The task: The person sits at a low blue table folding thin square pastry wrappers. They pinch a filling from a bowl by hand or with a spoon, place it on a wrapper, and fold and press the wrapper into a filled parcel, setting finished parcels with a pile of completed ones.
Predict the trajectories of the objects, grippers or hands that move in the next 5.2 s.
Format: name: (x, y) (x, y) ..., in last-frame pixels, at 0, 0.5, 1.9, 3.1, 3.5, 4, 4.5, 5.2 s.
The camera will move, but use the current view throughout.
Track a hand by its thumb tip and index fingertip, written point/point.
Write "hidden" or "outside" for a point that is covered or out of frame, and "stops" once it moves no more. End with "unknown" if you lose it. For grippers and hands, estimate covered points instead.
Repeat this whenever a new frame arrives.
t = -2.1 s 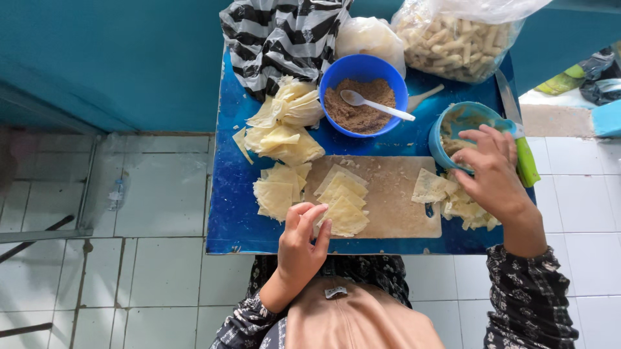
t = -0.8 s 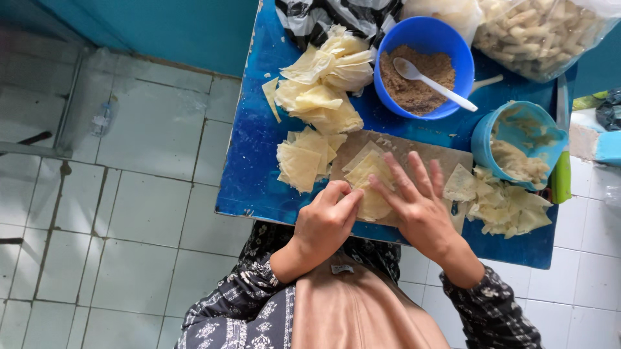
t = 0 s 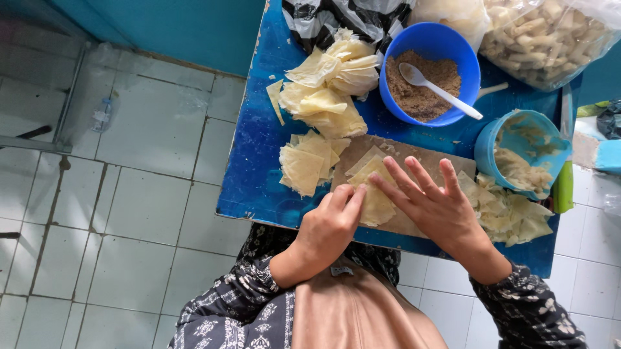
white plastic spoon: (440, 91) (440, 91) (440, 91) (440, 91) (440, 91) (440, 91) (440, 79) (453, 80)
thin square pastry wrapper: (376, 207) (376, 207) (376, 207) (376, 207) (373, 200) (417, 217) stops
left hand: (355, 209)/(363, 184) (353, 210)/(362, 185) (342, 189)/(355, 160) (331, 184)/(343, 161) (356, 168)/(349, 159) (374, 201)/(366, 194) (389, 211)/(386, 207) (384, 210)/(386, 205)
right hand: (417, 186)/(374, 173) (416, 161)/(386, 144) (404, 170)/(373, 151) (456, 203)/(456, 187) (386, 205)/(382, 191) (465, 185)/(478, 171) (450, 77)/(451, 72) (483, 75)/(464, 73)

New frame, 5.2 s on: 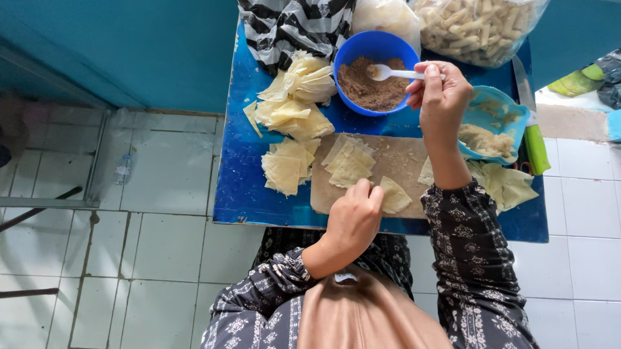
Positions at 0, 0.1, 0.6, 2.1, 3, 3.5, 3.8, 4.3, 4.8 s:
white plastic spoon: (403, 74) (407, 76) (436, 153) (435, 133) (389, 89) stops
left hand: (375, 204)/(375, 198) (378, 204)/(377, 198) (367, 201)/(367, 186) (377, 205)/(376, 189) (379, 208)/(372, 204) (378, 209)/(379, 201) (374, 221)/(375, 208) (377, 201)/(373, 196) (376, 196)/(368, 195)
right hand: (434, 66)/(419, 68) (438, 67)/(422, 70) (483, 156)/(464, 154) (482, 143)/(461, 137) (401, 205)/(405, 200) (391, 207)/(393, 202) (391, 221)/(389, 207) (390, 202)/(395, 199) (390, 199)/(393, 196)

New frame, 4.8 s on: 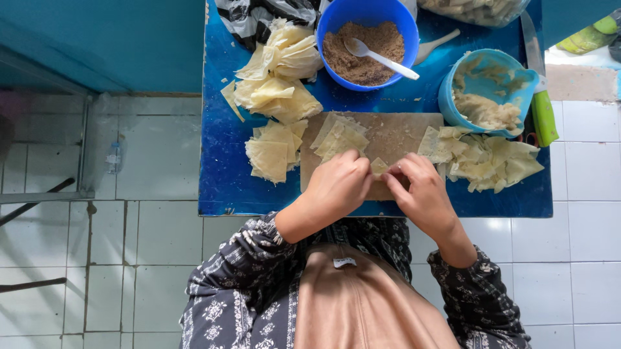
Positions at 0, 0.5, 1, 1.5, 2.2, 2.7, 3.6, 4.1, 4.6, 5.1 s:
white plastic spoon: (380, 59) (380, 59) (380, 59) (380, 59) (380, 59) (380, 59) (380, 59) (383, 46) (386, 37) (413, 155)
thin square pastry wrapper: (378, 170) (382, 173) (379, 170) (380, 165) (393, 126) hidden hidden hidden hidden hidden
left hand: (372, 177)/(363, 176) (374, 182)/(375, 173) (376, 184)/(366, 175) (373, 172)/(380, 149) (327, 154)/(327, 134) (327, 153)/(324, 146) (355, 181)/(344, 174) (361, 181)/(357, 176) (355, 177)/(357, 160) (344, 179)/(343, 160)
right hand: (387, 178)/(390, 175) (382, 186)/(385, 175) (385, 188)/(386, 174) (385, 178)/(381, 164) (402, 133)/(404, 122) outside (397, 159)/(399, 143) (400, 46)/(402, 40) (414, 28)/(401, 31) (461, 160)/(446, 150)

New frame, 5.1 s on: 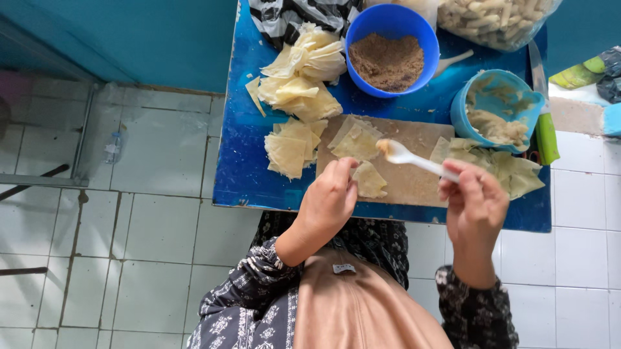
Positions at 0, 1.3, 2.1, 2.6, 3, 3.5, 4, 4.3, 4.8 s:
white plastic spoon: (424, 163) (407, 62) stops
left hand: (353, 182)/(354, 163) (363, 186)/(360, 182) (365, 192)/(362, 177) (361, 203)/(361, 189) (355, 202)/(361, 189) (360, 193)/(355, 186) (357, 190)/(358, 176) (357, 190)/(361, 180) (350, 194)/(360, 182)
right hand: (468, 172)/(453, 162) (436, 73)/(451, 52) (380, 189)/(384, 179) (377, 203)/(373, 188) (374, 194)/(375, 187) (366, 186)/(374, 187) (367, 188)/(371, 179) (368, 190)/(369, 183) (375, 196)/(376, 186)

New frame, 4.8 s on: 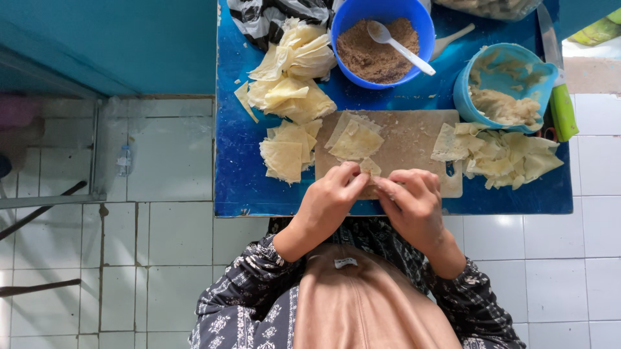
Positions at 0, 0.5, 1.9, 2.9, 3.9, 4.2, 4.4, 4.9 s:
thin square pastry wrapper: (370, 173) (369, 174) (369, 169) (369, 164) (373, 164) (368, 163) (375, 157) hidden
left hand: (355, 190)/(364, 178) (361, 184)/(365, 169) (362, 186)/(359, 178) (363, 172)/(369, 152) (351, 183)/(365, 155) (340, 166)/(341, 134) (338, 162)/(332, 130) (340, 163)/(335, 140)
right hand: (381, 190)/(381, 180) (377, 187)/(379, 179) (375, 184)/(376, 175) (374, 175)/(370, 165) (379, 176)/(380, 157) (372, 170)/(371, 161) (383, 159)/(382, 149) outside

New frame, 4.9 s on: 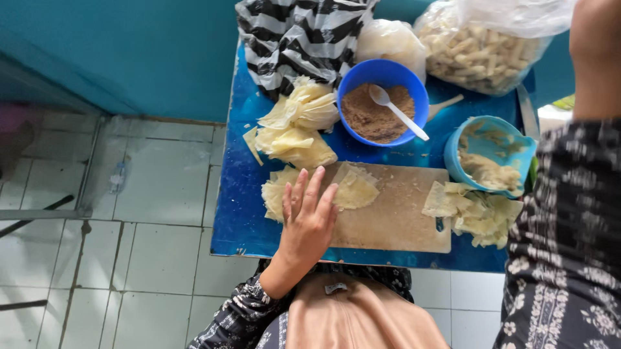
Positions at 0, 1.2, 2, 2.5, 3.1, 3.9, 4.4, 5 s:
white plastic spoon: (399, 112) (396, 109) (393, 98) (421, 185) (381, 237) (393, 111) stops
thin square pastry wrapper: (355, 191) (355, 191) (355, 191) (355, 191) (363, 216) (366, 215) stops
left hand: (335, 206)/(332, 184) (355, 209)/(349, 203) (355, 213)/(356, 199) (346, 218)/(347, 199) (350, 218)/(348, 194) (364, 220)/(356, 219) (361, 222)/(356, 216) (356, 235)/(358, 219)
right hand: (586, 5)/(585, 7) (405, 124)/(422, 108) (420, 90)/(408, 91) (469, 190)/(452, 185) (397, 269)/(393, 260) (399, 201)/(405, 199) (379, 221)/(382, 211) (375, 231)/(373, 221)

